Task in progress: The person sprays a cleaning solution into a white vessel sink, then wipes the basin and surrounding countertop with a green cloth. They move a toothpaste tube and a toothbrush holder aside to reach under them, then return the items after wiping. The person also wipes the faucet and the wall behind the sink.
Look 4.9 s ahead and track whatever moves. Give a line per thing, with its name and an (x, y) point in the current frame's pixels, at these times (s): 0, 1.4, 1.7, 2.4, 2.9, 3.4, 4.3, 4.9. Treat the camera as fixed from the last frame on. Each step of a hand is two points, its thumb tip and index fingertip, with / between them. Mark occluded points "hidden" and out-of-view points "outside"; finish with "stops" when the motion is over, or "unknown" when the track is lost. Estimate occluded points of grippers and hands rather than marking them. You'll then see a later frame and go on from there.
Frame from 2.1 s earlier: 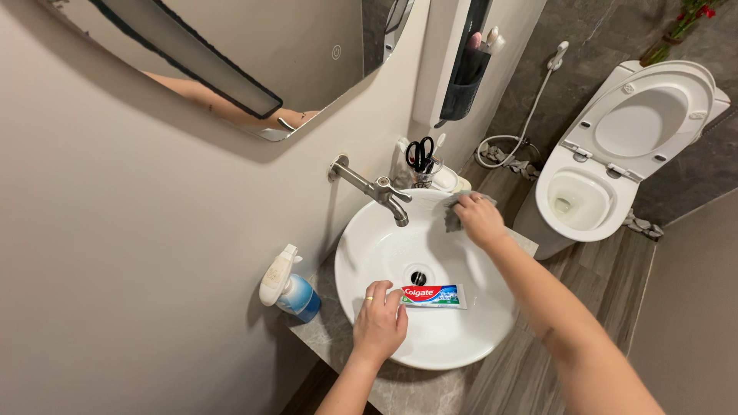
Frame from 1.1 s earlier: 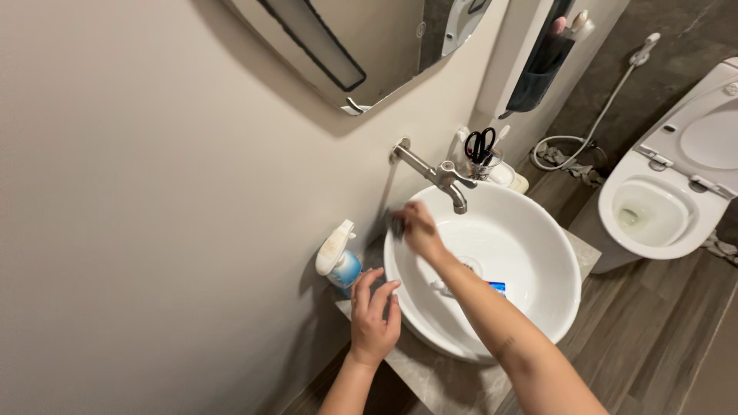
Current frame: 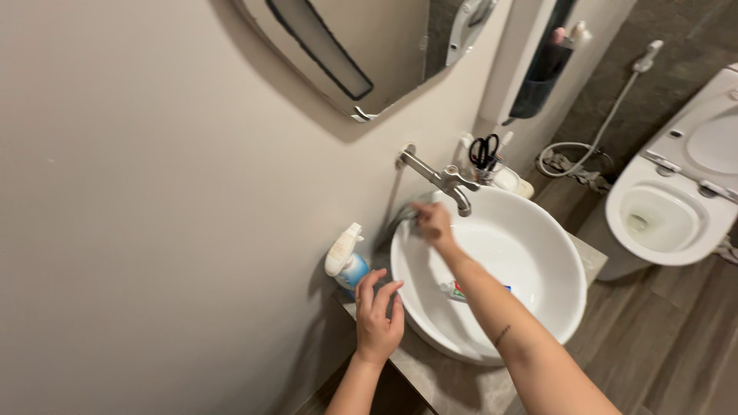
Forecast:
grey-green cleaning cloth: (406, 218) (440, 319) (409, 228) (461, 213) (448, 198) (444, 213) (407, 180) (405, 172)
left hand: (396, 298)/(398, 284) (412, 280)/(416, 266) (404, 284)/(407, 270) (419, 273)/(422, 258) (408, 254)/(414, 240) (425, 239)/(428, 214) (400, 169)/(412, 161) (405, 196)/(418, 174)
right hand: (425, 220)/(414, 206) (446, 313)/(438, 312) (412, 240)/(411, 226) (472, 240)/(464, 230) (445, 211)/(450, 206) (450, 235)/(441, 223) (444, 200)/(446, 184) (441, 198)/(442, 189)

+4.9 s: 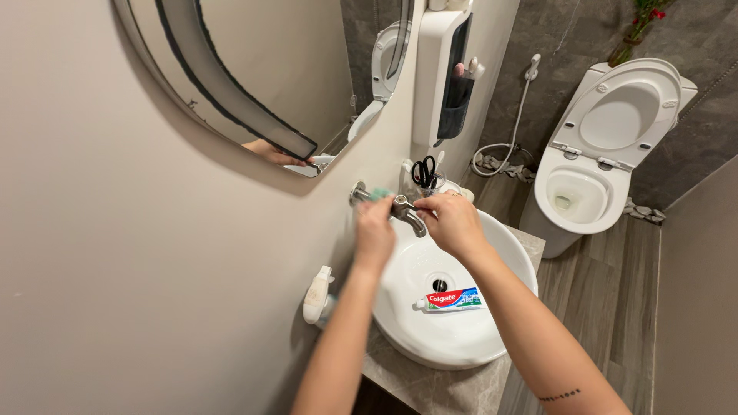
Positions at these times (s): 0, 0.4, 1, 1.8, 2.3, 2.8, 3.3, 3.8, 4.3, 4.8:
grey-green cleaning cloth: (377, 197) (366, 192) (421, 197) (383, 206) (373, 196) (365, 197) (358, 197) (359, 181) (363, 177) (383, 192)
left hand: (383, 219)/(390, 196) (379, 216)/(384, 192) (407, 207)/(420, 177) (377, 226)/(368, 204) (372, 228)/(363, 209) (351, 232)/(344, 213) (352, 235)/(347, 217) (351, 237)/(345, 219) (350, 236)/(344, 219) (357, 235)/(352, 217)
right hand: (419, 213)/(417, 205) (422, 214)/(420, 205) (430, 205)/(429, 181) (388, 204)/(392, 202) (385, 207)/(388, 206) (366, 195)/(368, 197) (366, 188)/(369, 193) (364, 196)/(369, 199) (365, 190)/(369, 191) (401, 188)/(400, 184)

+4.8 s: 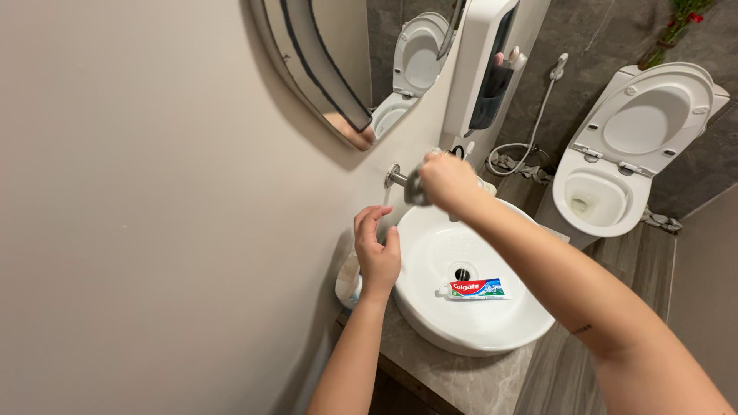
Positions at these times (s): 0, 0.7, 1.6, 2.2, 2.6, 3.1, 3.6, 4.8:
grey-green cleaning cloth: (416, 188) (467, 211) (447, 237) (445, 246) (443, 246) (446, 247) (457, 236) (455, 269)
left hand: (393, 230)/(389, 211) (437, 215)/(444, 190) (437, 215)/(449, 193) (437, 219)/(450, 196) (438, 218)/(450, 196) (438, 219)/(451, 195) (457, 212)/(454, 196) (448, 188)/(449, 190)
right hand: (436, 184)/(435, 180) (474, 211)/(483, 212) (446, 221)/(450, 220) (442, 221)/(444, 222) (440, 222)/(446, 224) (447, 224)/(453, 224) (455, 228)/(460, 228) (453, 260)/(450, 250)

